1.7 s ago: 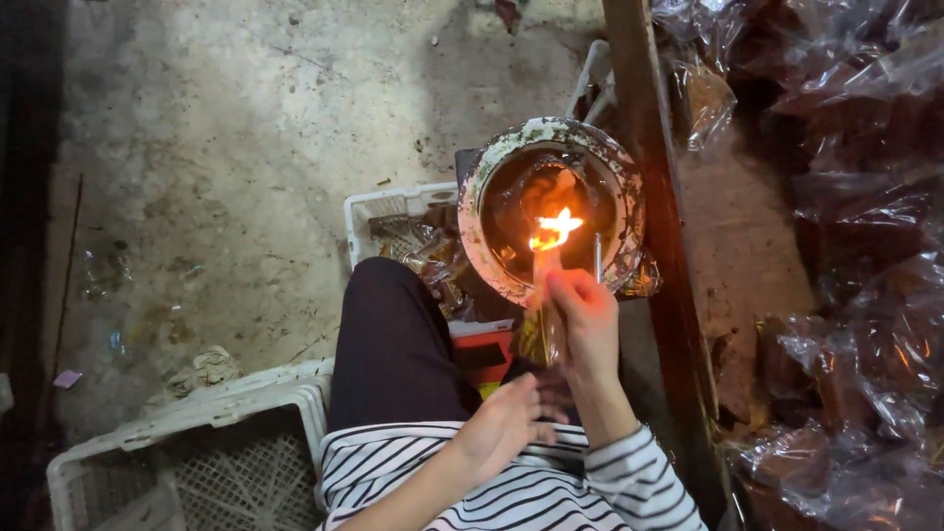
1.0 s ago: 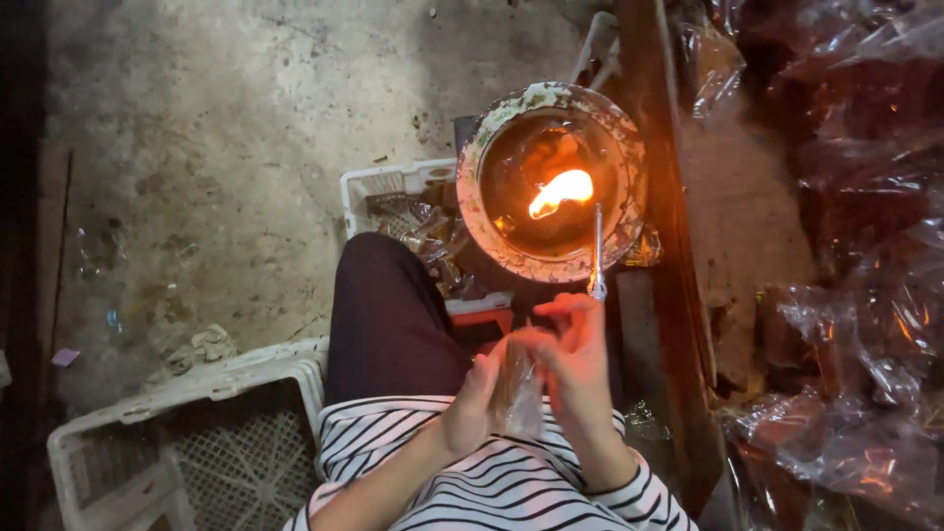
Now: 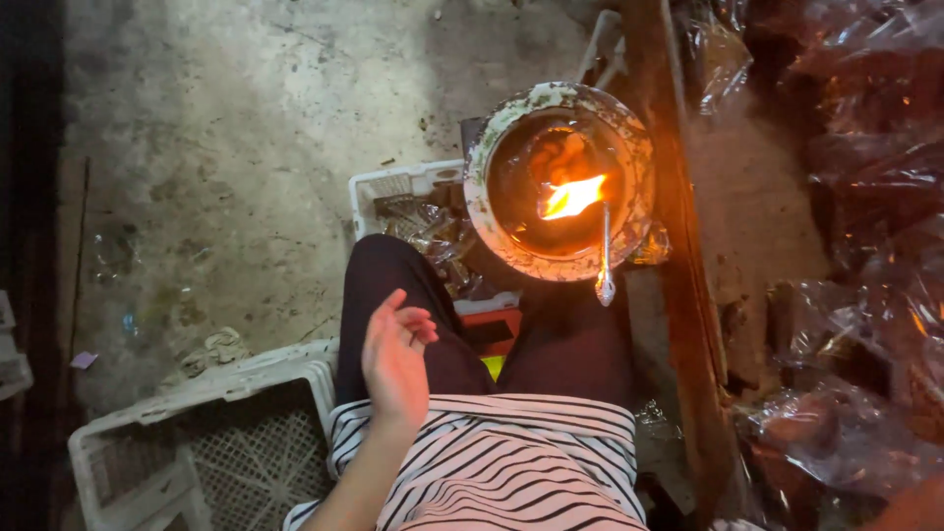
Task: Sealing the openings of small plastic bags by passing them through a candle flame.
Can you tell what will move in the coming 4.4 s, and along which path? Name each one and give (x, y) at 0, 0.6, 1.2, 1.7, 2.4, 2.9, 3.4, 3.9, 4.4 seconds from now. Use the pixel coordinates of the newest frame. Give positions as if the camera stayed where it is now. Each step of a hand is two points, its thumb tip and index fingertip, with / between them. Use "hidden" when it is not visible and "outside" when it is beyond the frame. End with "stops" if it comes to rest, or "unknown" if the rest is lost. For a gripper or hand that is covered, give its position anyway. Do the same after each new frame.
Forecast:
clear plastic packet with brown contents: hidden (568, 361) (497, 372) (508, 356) (526, 360) (561, 378) (556, 398) (549, 272) (548, 273)
left hand: (395, 322)/(412, 298) (516, 348)/(505, 347) (477, 378)/(491, 384) (464, 365)/(470, 376) (493, 364)/(476, 382) (520, 449)/(512, 419) (554, 443)/(557, 468) (556, 466)/(563, 487) (553, 368)/(574, 374)

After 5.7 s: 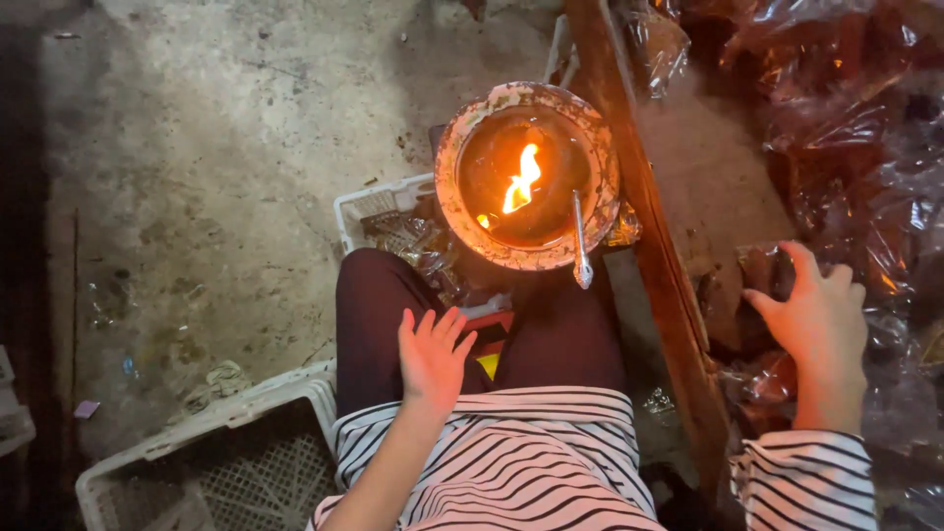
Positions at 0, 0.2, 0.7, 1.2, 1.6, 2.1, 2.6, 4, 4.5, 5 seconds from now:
clear plastic packet with brown contents: (770, 276) (762, 277) (727, 297) (509, 353) (489, 360) (503, 409) (510, 362) (504, 369) (520, 339) (559, 339)
left hand: (406, 314)/(430, 313) (399, 326)/(422, 307) (510, 365)/(525, 337) (489, 317)/(501, 327) (508, 378)/(493, 399) (491, 383)/(486, 382) (457, 353)/(432, 297) (462, 342)/(460, 381) (485, 342)/(493, 302) (508, 367)/(489, 379)
right hand: (751, 291)/(791, 247) (741, 282)/(766, 243) (736, 307)/(816, 253) (544, 360)/(539, 321) (514, 374)/(514, 340) (510, 427)/(491, 375) (540, 359)/(516, 344) (516, 403)/(510, 361) (554, 341)/(557, 344) (573, 362)/(580, 355)

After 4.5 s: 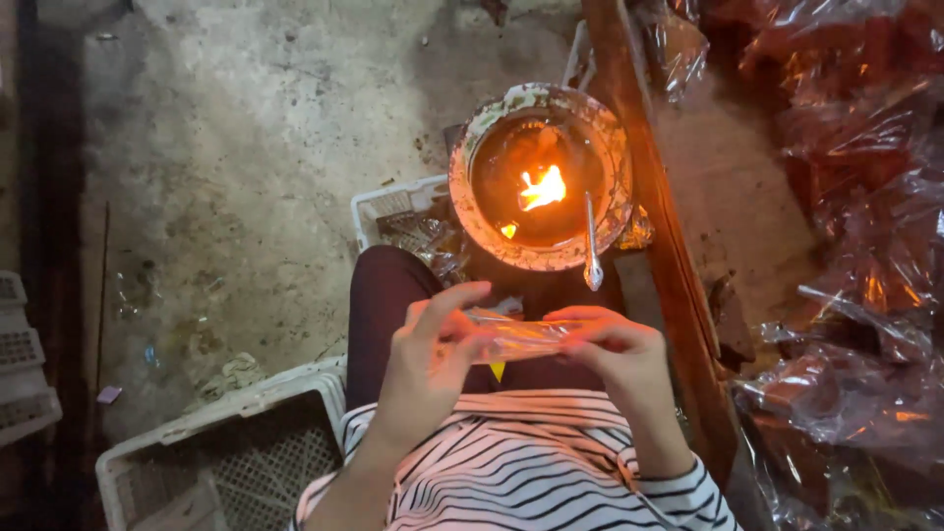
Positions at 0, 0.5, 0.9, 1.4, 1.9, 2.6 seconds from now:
clear plastic packet with brown contents: (516, 338) (548, 344) (560, 385) (528, 374) (538, 263) (506, 335)
left hand: (488, 344)/(498, 304) (509, 369)/(490, 380) (539, 457)/(547, 427) (548, 418)/(526, 430) (579, 444)/(579, 447) (491, 351)/(484, 296)
right hand: (557, 345)/(561, 348) (575, 366)/(582, 359) (570, 336)/(580, 332) (531, 365)/(521, 357) (535, 226)/(535, 250) (525, 332)/(551, 356)

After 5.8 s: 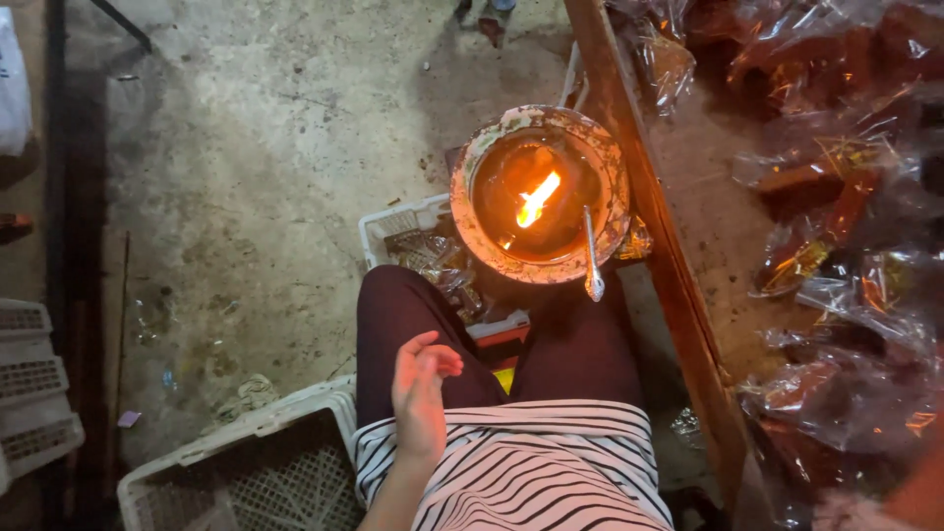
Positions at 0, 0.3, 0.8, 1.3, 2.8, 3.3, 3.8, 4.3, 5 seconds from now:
clear plastic packet with brown contents: hidden (560, 366) (505, 401) (495, 349) (509, 338) (487, 357) (506, 345) (553, 330) (550, 421)
left hand: (437, 358)/(440, 338) (560, 390)/(556, 338) (477, 345)/(479, 372) (417, 338)/(440, 319) (484, 322)/(467, 325) (484, 369)/(486, 375) (478, 319)/(469, 330) (513, 340)/(501, 356) (558, 439)/(565, 435)
right hand: (903, 278)/(896, 275) (607, 363)/(552, 378) (544, 434)/(539, 440) (545, 396)/(542, 384) (542, 364)/(555, 326) (524, 381)/(506, 346) (558, 332)/(554, 343) (604, 324)/(605, 342) (558, 428)/(531, 389)

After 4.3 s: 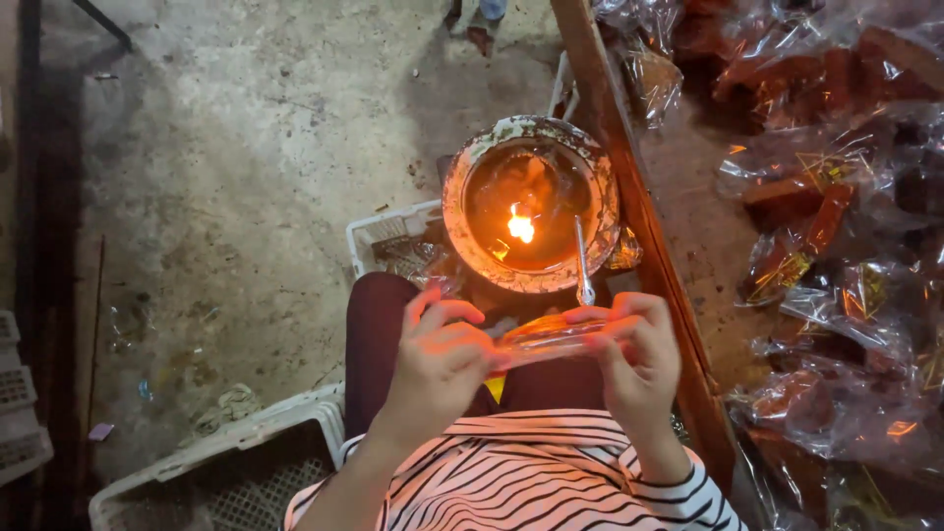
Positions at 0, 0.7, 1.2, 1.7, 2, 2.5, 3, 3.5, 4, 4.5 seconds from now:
clear plastic packet with brown contents: (546, 339) (542, 431) (528, 294) (527, 289) (508, 341) (529, 395) hidden hidden hidden hidden
clear plastic packet with brown contents and gold label: (779, 267) (779, 267) (779, 267) (779, 267) (779, 267) (779, 267) (775, 266) (586, 336) (497, 395) (517, 416)
left hand: (506, 350)/(494, 365) (550, 449)/(557, 444) (554, 502)/(545, 509) (549, 396)/(575, 421) (466, 318)/(508, 310) (488, 369)/(539, 333) (424, 345)/(435, 333) (527, 395)/(499, 317) (483, 351)/(464, 371) (492, 379)/(478, 378)
right hand: (596, 332)/(597, 350) (551, 437)/(523, 399) (528, 277)/(525, 289) (528, 256)/(521, 276) (534, 340)/(546, 366) (520, 360)/(543, 345) (737, 270)/(774, 259) (635, 340)/(590, 310) (492, 421)/(493, 359) (529, 405)/(479, 368)

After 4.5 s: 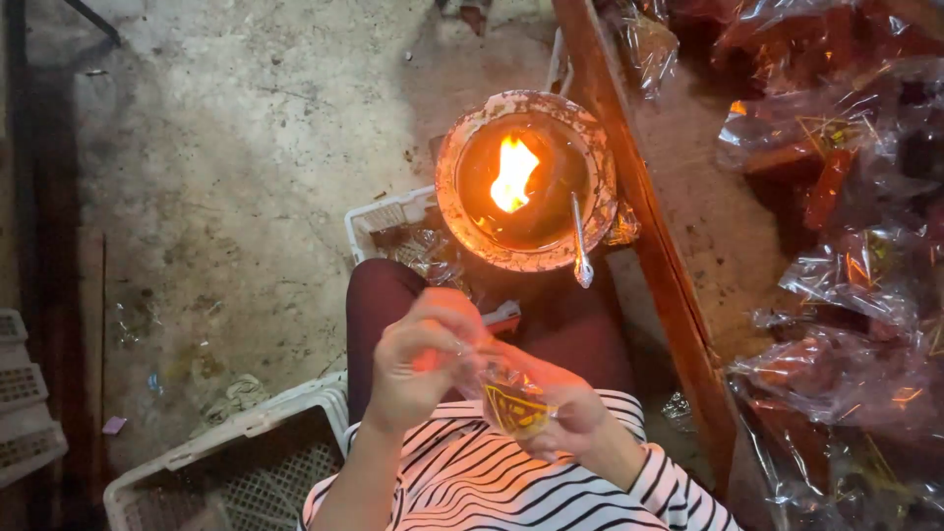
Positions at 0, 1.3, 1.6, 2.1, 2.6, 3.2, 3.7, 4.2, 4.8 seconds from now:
clear plastic packet with brown contents and gold label: (512, 395) (505, 321) (508, 334) (521, 355) (516, 329) (565, 356) (541, 406) (526, 275) (494, 312)
left hand: (485, 358)/(470, 357) (438, 323)/(426, 312) (519, 336)/(475, 312) (512, 370)/(506, 374) (508, 338)/(495, 314) (521, 390)/(497, 392) (548, 410)/(549, 427) (558, 428)/(561, 451) (462, 309)/(504, 288)
right hand: (526, 386)/(476, 351) (524, 380)/(520, 338) (528, 364)/(567, 295) (513, 374)/(508, 331) (569, 325)/(582, 344) (598, 340)/(642, 350) (534, 421)/(533, 402) (520, 246)/(515, 251) (522, 299)/(521, 311)

